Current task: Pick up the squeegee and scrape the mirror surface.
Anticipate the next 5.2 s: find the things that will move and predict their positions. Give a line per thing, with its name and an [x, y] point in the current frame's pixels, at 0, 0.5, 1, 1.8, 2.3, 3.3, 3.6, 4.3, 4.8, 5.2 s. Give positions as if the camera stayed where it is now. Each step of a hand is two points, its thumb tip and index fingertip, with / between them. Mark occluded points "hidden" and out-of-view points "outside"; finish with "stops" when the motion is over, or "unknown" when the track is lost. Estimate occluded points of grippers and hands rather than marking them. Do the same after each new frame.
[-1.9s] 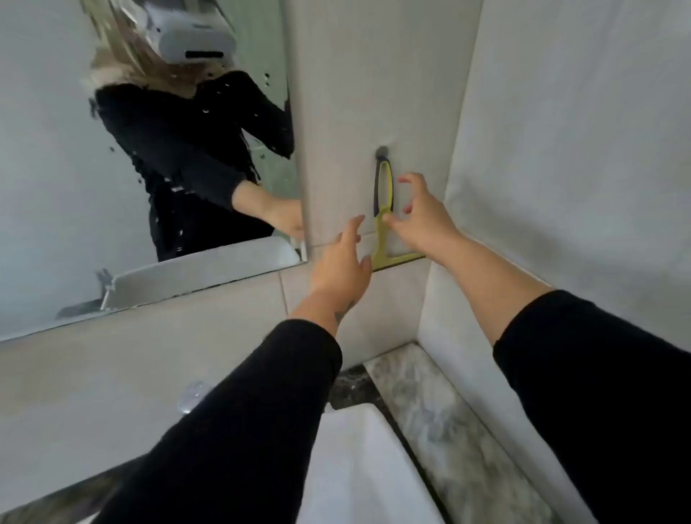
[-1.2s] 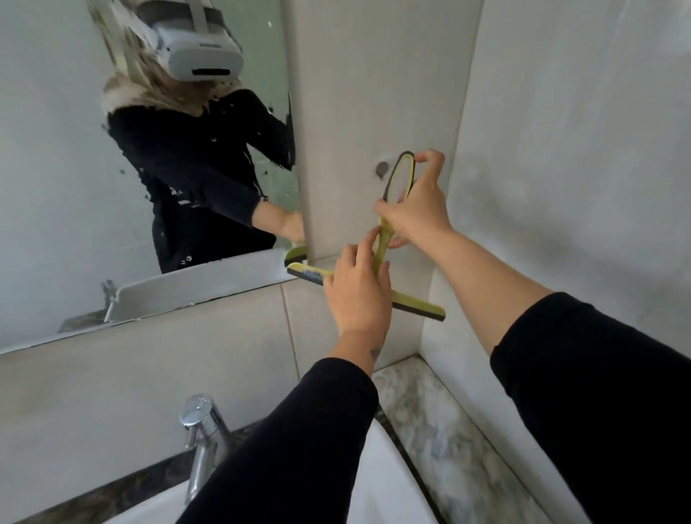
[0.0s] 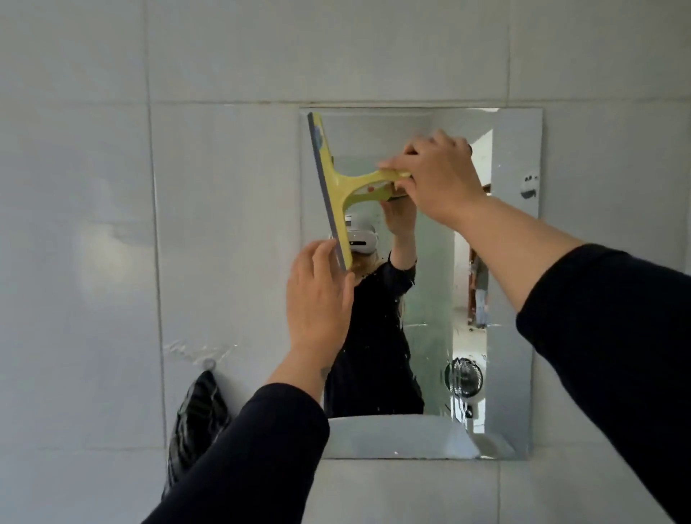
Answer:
yellow-green squeegee: [351, 185] [321, 116] [350, 123] [457, 127] [503, 128] [450, 185] [382, 191] [425, 207] [520, 215] [498, 251]
left hand: [349, 272]/[334, 244] [378, 272]/[339, 233] [377, 278]/[339, 234] [394, 277]/[361, 227] [397, 277]/[360, 226] [372, 277]/[342, 237] [365, 295]/[332, 251] [380, 295]/[340, 258] [412, 309]/[378, 264] [409, 315]/[376, 268]
right hand: [396, 173]/[379, 156] [359, 121]/[332, 98] [392, 122]/[361, 98] [508, 131]/[470, 106] [545, 151]/[521, 116] [435, 207]/[457, 186] [377, 217]/[389, 190] [461, 230]/[435, 198] [537, 249]/[528, 215] [485, 277]/[501, 251]

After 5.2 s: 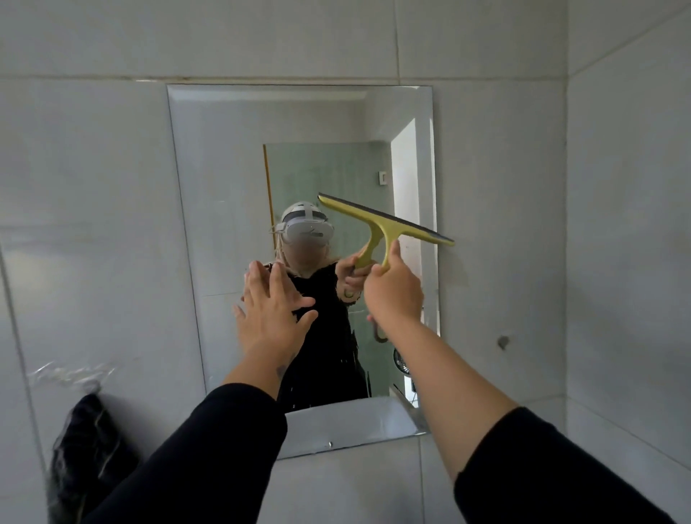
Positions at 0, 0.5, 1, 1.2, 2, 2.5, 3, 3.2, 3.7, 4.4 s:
yellow-green squeegee: [391, 233] [285, 247] [300, 267] [331, 265] [403, 310] [308, 333] [280, 345] [282, 353] [366, 348] [404, 385]
left hand: [313, 307]/[274, 261] [260, 318]/[208, 273] [269, 338]/[233, 294] [290, 345]/[259, 297] [316, 360]/[287, 315] [265, 391]/[225, 345] [253, 396]/[203, 349] [261, 398]/[219, 352] [318, 411]/[290, 360] [325, 417]/[301, 363]
right hand: [380, 261]/[397, 233] [278, 287]/[292, 249] [348, 294]/[312, 259] [378, 296]/[343, 259] [396, 344]/[405, 310] [302, 371]/[317, 331] [286, 391]/[287, 342] [311, 395]/[293, 350] [403, 380]/[378, 343] [401, 425]/[407, 386]

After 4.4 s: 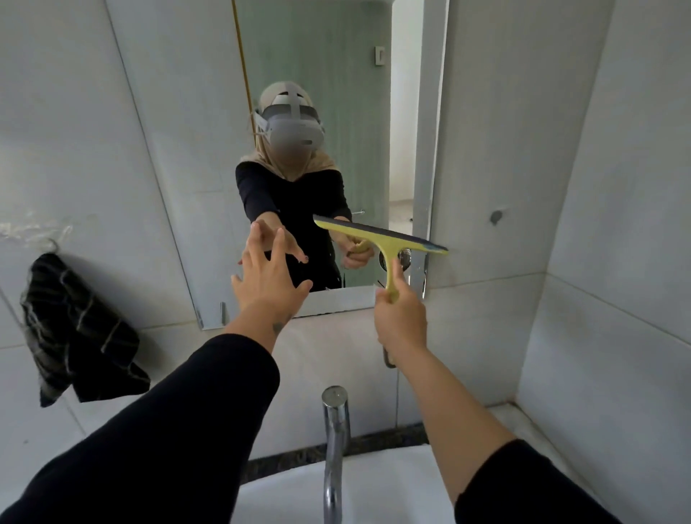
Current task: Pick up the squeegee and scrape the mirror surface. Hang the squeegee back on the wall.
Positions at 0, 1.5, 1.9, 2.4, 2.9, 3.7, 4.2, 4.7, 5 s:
yellow-green squeegee: [390, 250] [313, 297] [376, 297] [393, 319] [436, 355] [516, 284] [500, 280] [497, 283] [490, 289]
left hand: [308, 281]/[280, 228] [306, 335]/[277, 287] [347, 333]/[324, 283] [346, 337]/[324, 285] [410, 344]/[414, 310] [510, 307]/[509, 273] [499, 317]/[490, 266] [501, 320]/[486, 269] [452, 312]/[451, 286]
right hand: [384, 286]/[393, 252] [355, 326]/[331, 286] [397, 332]/[389, 294] [403, 357]/[400, 319] [458, 383]/[449, 363] [535, 237]/[573, 219] [488, 239]/[499, 217] [483, 247]/[500, 215] [453, 272]/[457, 250]

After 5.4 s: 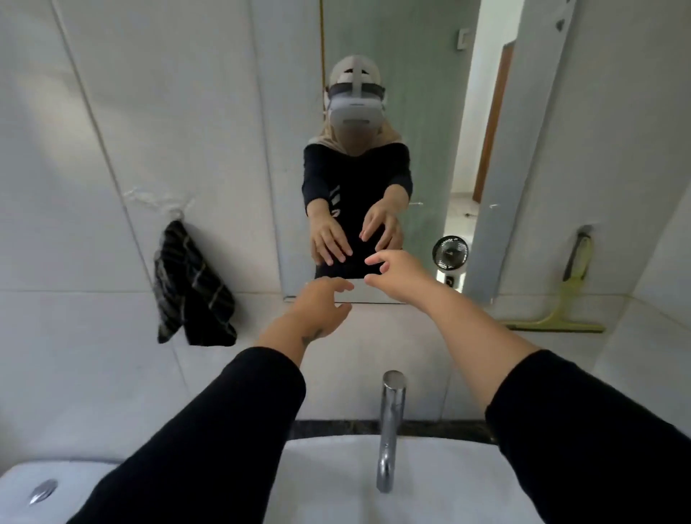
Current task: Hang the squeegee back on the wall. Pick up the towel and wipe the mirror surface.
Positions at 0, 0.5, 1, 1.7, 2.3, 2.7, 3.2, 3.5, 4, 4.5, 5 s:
black checked towel: [191, 288] [191, 288] [195, 269] [314, 15] outside outside outside outside outside outside [337, 43]
left hand: [349, 302]/[351, 284] [187, 280]/[161, 246] [190, 249]/[170, 207] [283, 45]/[260, 2] [312, 94]/outside [321, 112]/outside [368, 87]/outside [383, 97]/outside [378, 86]/outside [309, 117]/[242, 42] [321, 147]/[268, 71]
right hand: [364, 276]/[364, 259] [197, 251]/[196, 230] [197, 234]/[181, 201] outside outside outside outside outside outside outside [288, 36]/outside

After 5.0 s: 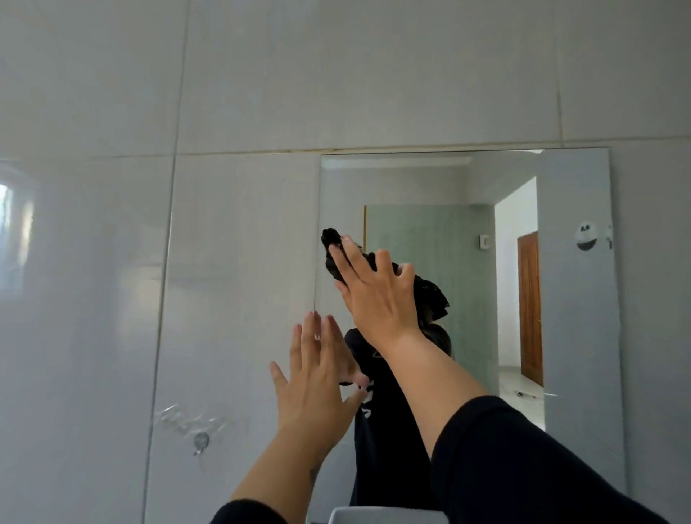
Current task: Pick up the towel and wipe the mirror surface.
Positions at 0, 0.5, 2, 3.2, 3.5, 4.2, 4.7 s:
black checked towel: [387, 290] [536, 296] [411, 398] [506, 464] [400, 435] outside outside
left hand: [368, 381]/[323, 312] [409, 373]/[381, 307] [326, 448]/[315, 383] [381, 496]/[380, 425] [333, 517]/[324, 448] outside outside
right hand: [343, 281]/[343, 242] [500, 260]/[515, 225] [363, 398]/[355, 356] [465, 425]/[478, 390] [355, 424]/[357, 379] [437, 511]/[438, 466] outside/[593, 523]

